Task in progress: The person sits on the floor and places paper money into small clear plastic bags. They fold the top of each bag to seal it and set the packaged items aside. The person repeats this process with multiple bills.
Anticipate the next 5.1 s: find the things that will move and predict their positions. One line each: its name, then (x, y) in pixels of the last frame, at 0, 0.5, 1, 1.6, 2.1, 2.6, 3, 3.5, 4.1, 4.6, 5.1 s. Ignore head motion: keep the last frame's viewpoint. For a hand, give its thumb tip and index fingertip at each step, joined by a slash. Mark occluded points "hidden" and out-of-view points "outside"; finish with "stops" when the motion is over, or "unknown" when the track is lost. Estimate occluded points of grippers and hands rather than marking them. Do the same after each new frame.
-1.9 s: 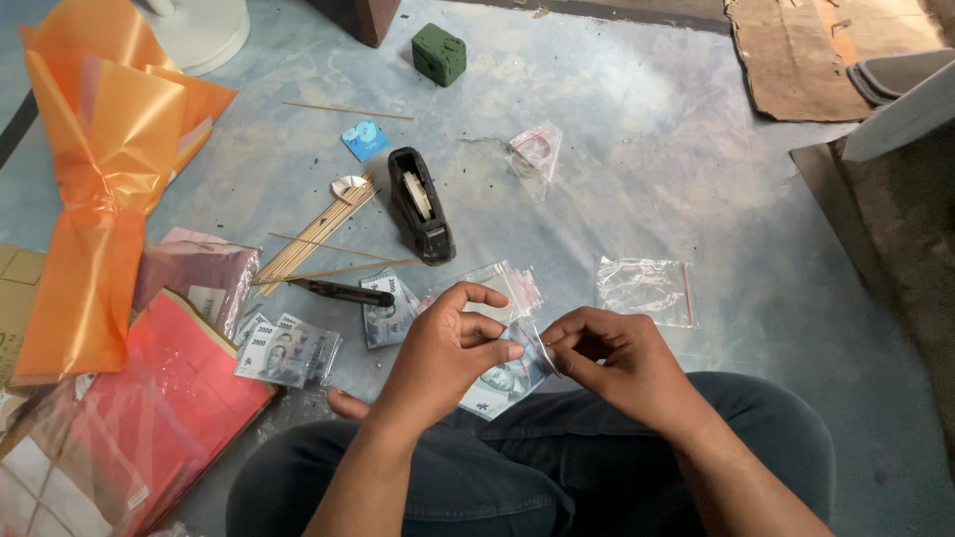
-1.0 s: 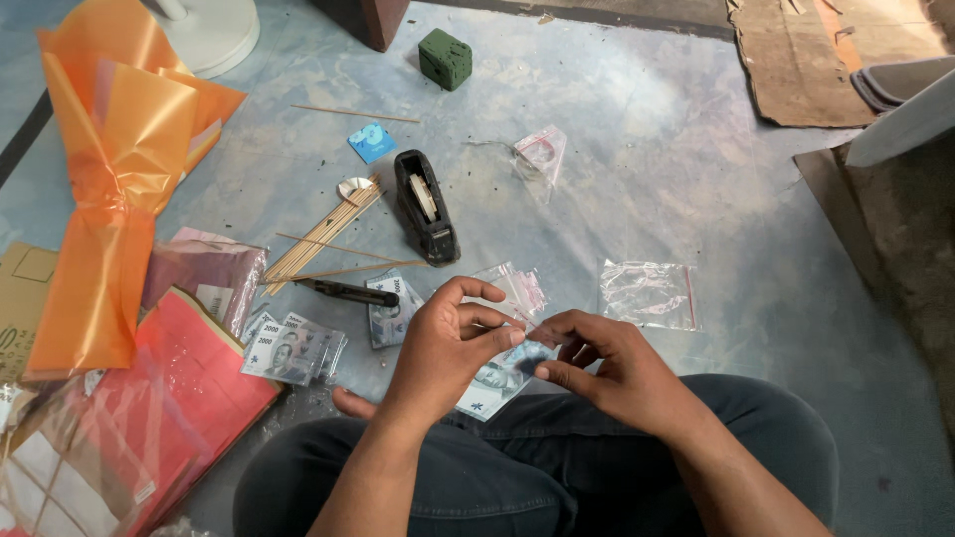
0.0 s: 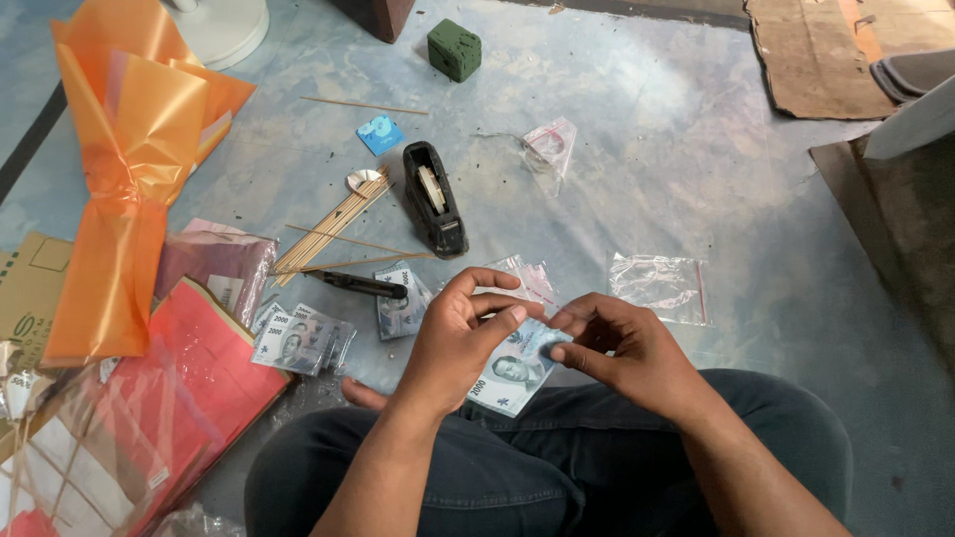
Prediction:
2000 rupiah banknote: (516, 368) (514, 363) (542, 336) (528, 358) (531, 354) (532, 353) (529, 355) (528, 359) (527, 365) (522, 367) (526, 355)
small clear plastic bag: (519, 362) (518, 355) (548, 324) (534, 350) (537, 348) (539, 348) (540, 347) (539, 350) (535, 356) (532, 356) (534, 348)
left hand: (526, 310)/(519, 283) (521, 298)/(513, 274) (528, 327)/(523, 279) (530, 328)/(529, 281) (536, 332)/(534, 286) (537, 333)/(534, 293) (536, 337)/(534, 295) (535, 333)/(537, 298) (540, 336)/(535, 297) (535, 334)/(530, 299) (529, 331)/(528, 292)
right hand: (551, 354)/(553, 327) (547, 349)/(551, 314) (578, 318)/(586, 285) (569, 335)/(572, 304) (565, 334)/(570, 304) (559, 343)/(562, 307) (564, 337)/(567, 325) (562, 334)/(572, 334) (564, 332)/(571, 329) (554, 339)/(568, 335) (560, 332)/(561, 318)

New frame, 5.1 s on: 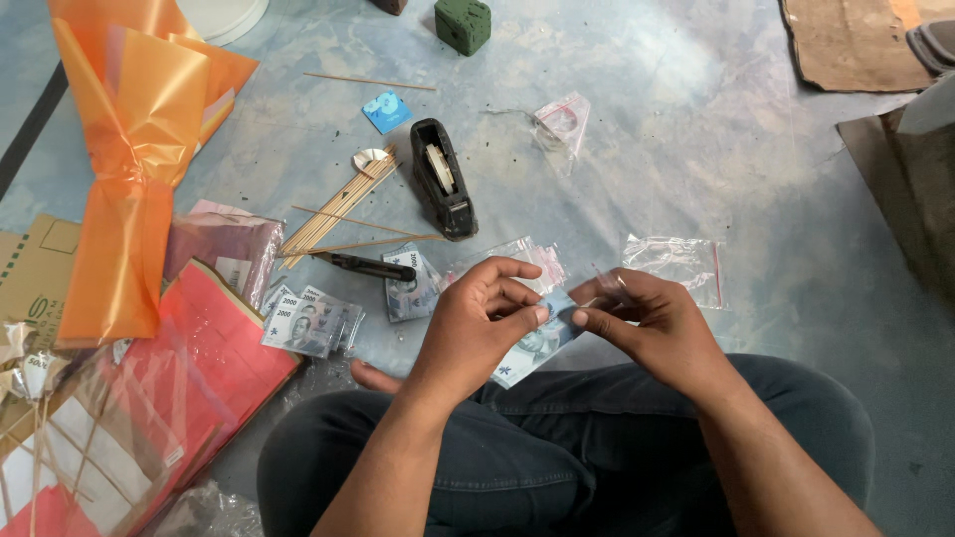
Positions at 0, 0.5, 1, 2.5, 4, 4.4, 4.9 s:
2000 rupiah banknote: (537, 340) (581, 315) (583, 347) (383, 250) (501, 280) (528, 283) (530, 283)
small clear plastic bag: (546, 333) (596, 305) (583, 336) (383, 250) (501, 280) (528, 283) (530, 283)
left hand: (541, 315)/(540, 275) (589, 339)/(583, 289) (558, 297)/(566, 276) (342, 223)/(315, 185) (472, 255)/(459, 222) (511, 264)/(498, 237) (516, 268)/(500, 241)
right hand: (573, 316)/(574, 302) (594, 301)/(615, 244) (603, 291)/(604, 275) (458, 196)/(472, 199) (570, 284)/(562, 271) (551, 294)/(553, 261) (537, 290)/(557, 269)

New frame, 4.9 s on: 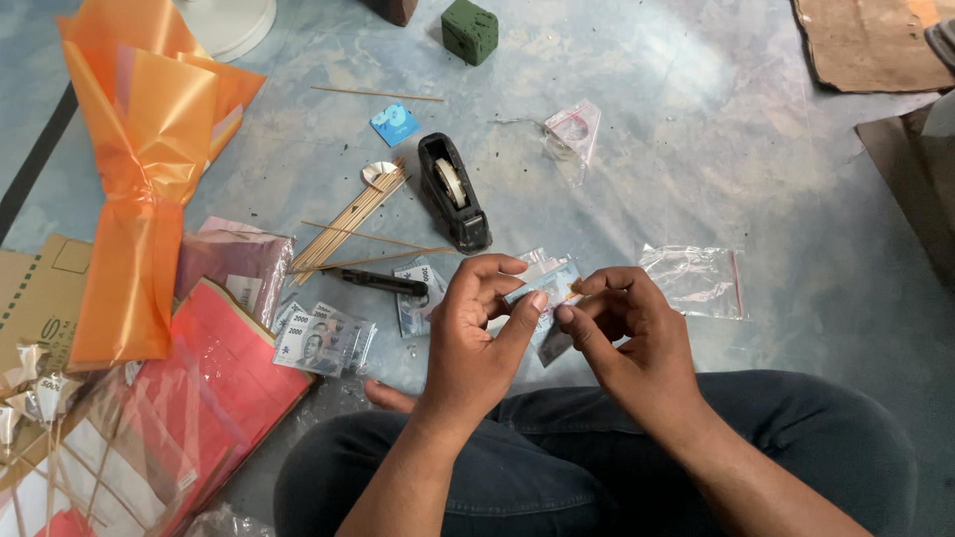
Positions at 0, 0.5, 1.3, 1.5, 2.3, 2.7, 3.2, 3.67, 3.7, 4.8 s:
2000 rupiah banknote: (552, 307) (572, 332) (564, 341) (568, 361) (556, 273) (542, 249) (524, 264) (285, 298) (288, 309) (316, 334)
small clear plastic bag: (552, 307) (572, 332) (564, 341) (568, 361) (556, 273) (542, 249) (524, 264) (285, 298) (288, 309) (316, 334)
left hand: (539, 292)/(521, 265) (547, 298)/(533, 270) (562, 306)/(563, 318) (565, 304)/(570, 314) (578, 317)/(530, 246) (570, 315)/(463, 217) (546, 289)/(515, 249) (289, 310)/(276, 307) (287, 319)/(272, 319) (451, 327)/(428, 320)
right hand: (560, 313)/(579, 291) (554, 322)/(562, 330) (573, 304)/(574, 298) (569, 305)/(574, 309) (592, 310)/(598, 298) (586, 298)/(611, 267) (567, 310)/(577, 276) (556, 298)/(565, 266) (556, 298)/(564, 267) (553, 285)/(565, 275)

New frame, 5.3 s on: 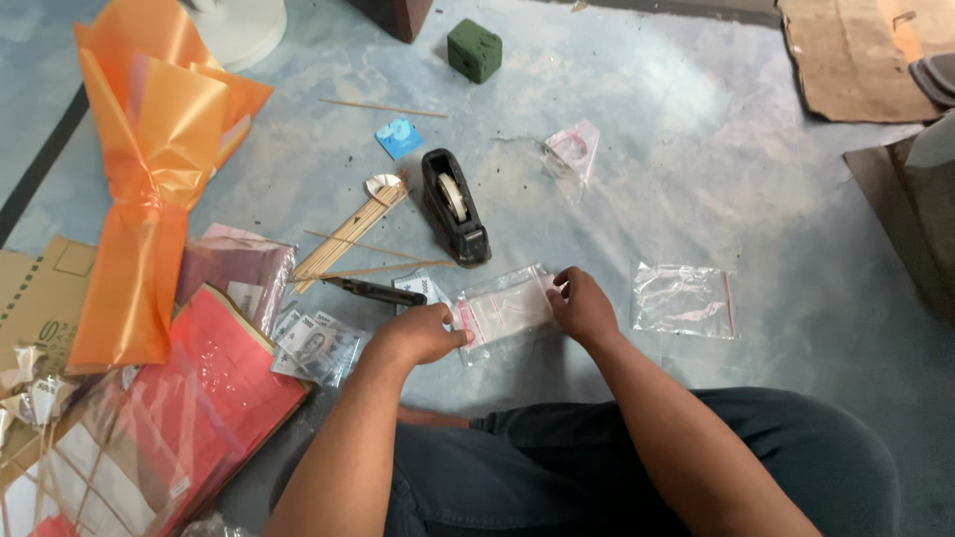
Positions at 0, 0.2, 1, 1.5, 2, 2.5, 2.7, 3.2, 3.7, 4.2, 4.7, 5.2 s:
2000 rupiah banknote: hidden hidden hidden (419, 320) (498, 256) (626, 271) (584, 297) (581, 277) (580, 286) (583, 280) (570, 296) (558, 314)
small clear plastic bag: hidden hidden (417, 231) (408, 225) (417, 233) (439, 249) (444, 250) (462, 294) (498, 296) (506, 298) (506, 301) (511, 304)
left hand: (468, 333)/(447, 321) (465, 330)/(447, 318) (407, 244)/(420, 247) (404, 235)/(415, 237) (414, 238)/(425, 233) (455, 253)/(444, 255) (460, 255)/(445, 263) (478, 258)/(483, 273) (493, 310)/(493, 259) (499, 320)/(498, 273) (502, 329)/(503, 276) (506, 331)/(509, 282)
right hand: (551, 293)/(559, 284) (532, 320)/(538, 304) (425, 347)/(417, 330) (432, 328)/(431, 326) (521, 242)/(523, 226) (623, 250)/(619, 240) (574, 295)/(591, 260) (581, 298)/(580, 263) (583, 283)/(574, 284) (589, 268)/(576, 265) (579, 283)/(574, 269) (566, 301)/(559, 283)

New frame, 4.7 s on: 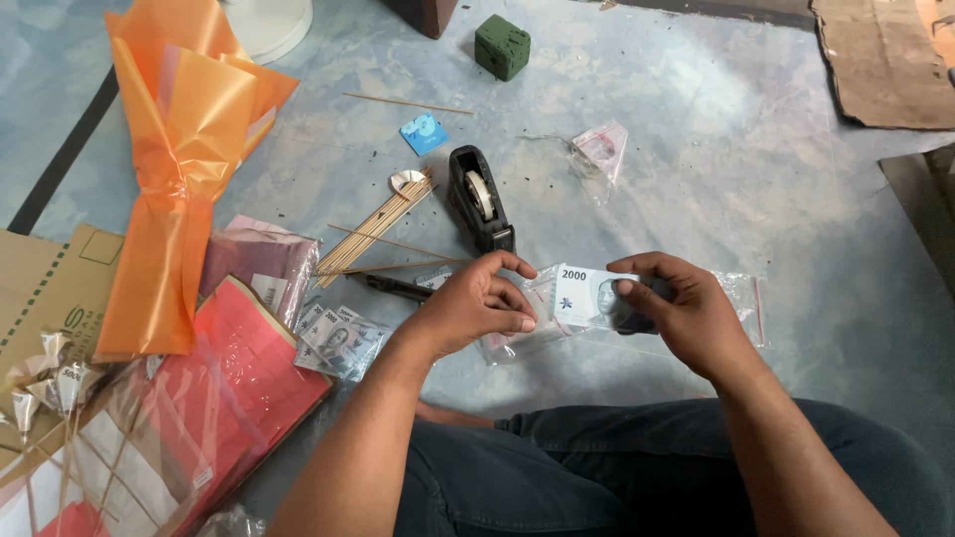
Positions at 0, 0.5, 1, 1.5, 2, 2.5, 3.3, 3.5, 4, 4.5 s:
2000 rupiah banknote: (603, 300) (590, 317) (581, 324) (563, 342) (549, 335) (540, 334) (523, 334) stops
small clear plastic bag: (537, 303) (542, 306) (545, 314) (545, 331) (531, 331) (534, 325) (526, 326) stops
left hand: (534, 331)/(533, 277) (537, 334)/(540, 283) (537, 340)/(542, 295) (543, 347)/(548, 301) (540, 338)/(542, 291) (541, 332)/(540, 286) (541, 327)/(538, 281) stops
right hand: (613, 287)/(608, 272) (599, 304)/(591, 286) (593, 313)/(584, 294) (575, 331)/(565, 315) (588, 319)/(582, 308) (583, 321)/(578, 316) (565, 326)/(563, 315) (561, 325)/(562, 309) (555, 336)/(564, 309) (562, 332)/(561, 312)

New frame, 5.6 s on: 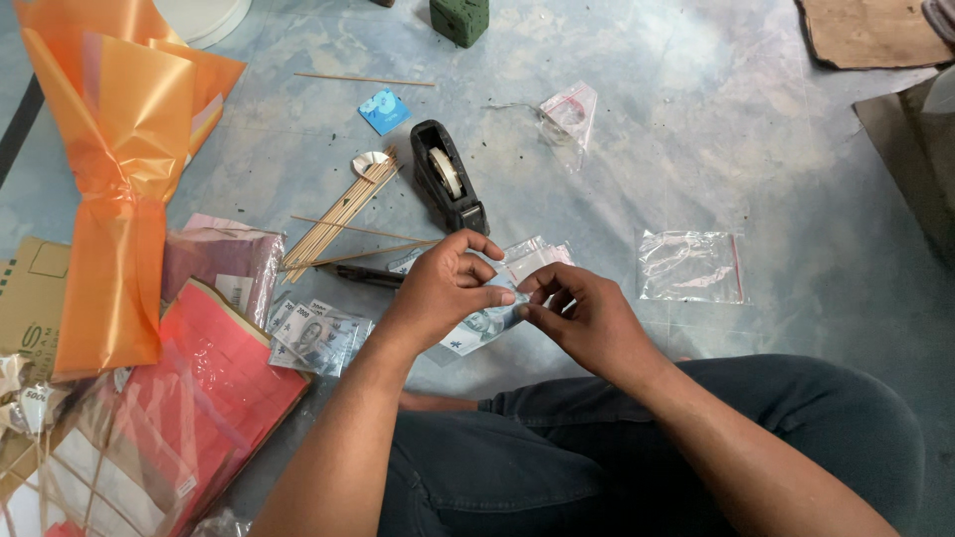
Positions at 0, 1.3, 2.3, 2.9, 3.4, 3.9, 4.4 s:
2000 rupiah banknote: (483, 318) (481, 319) (509, 310) (503, 318) (508, 308) (523, 296) (524, 297)
small clear plastic bag: (491, 307) (492, 306) (511, 302) (507, 309) (513, 302) (524, 296) (526, 297)
right hand: (525, 312)/(525, 295) (513, 316)/(519, 297) (540, 280)/(547, 265) (535, 288)/(545, 281) (542, 282)/(554, 268) (560, 270)/(568, 249) (551, 286)/(555, 247)

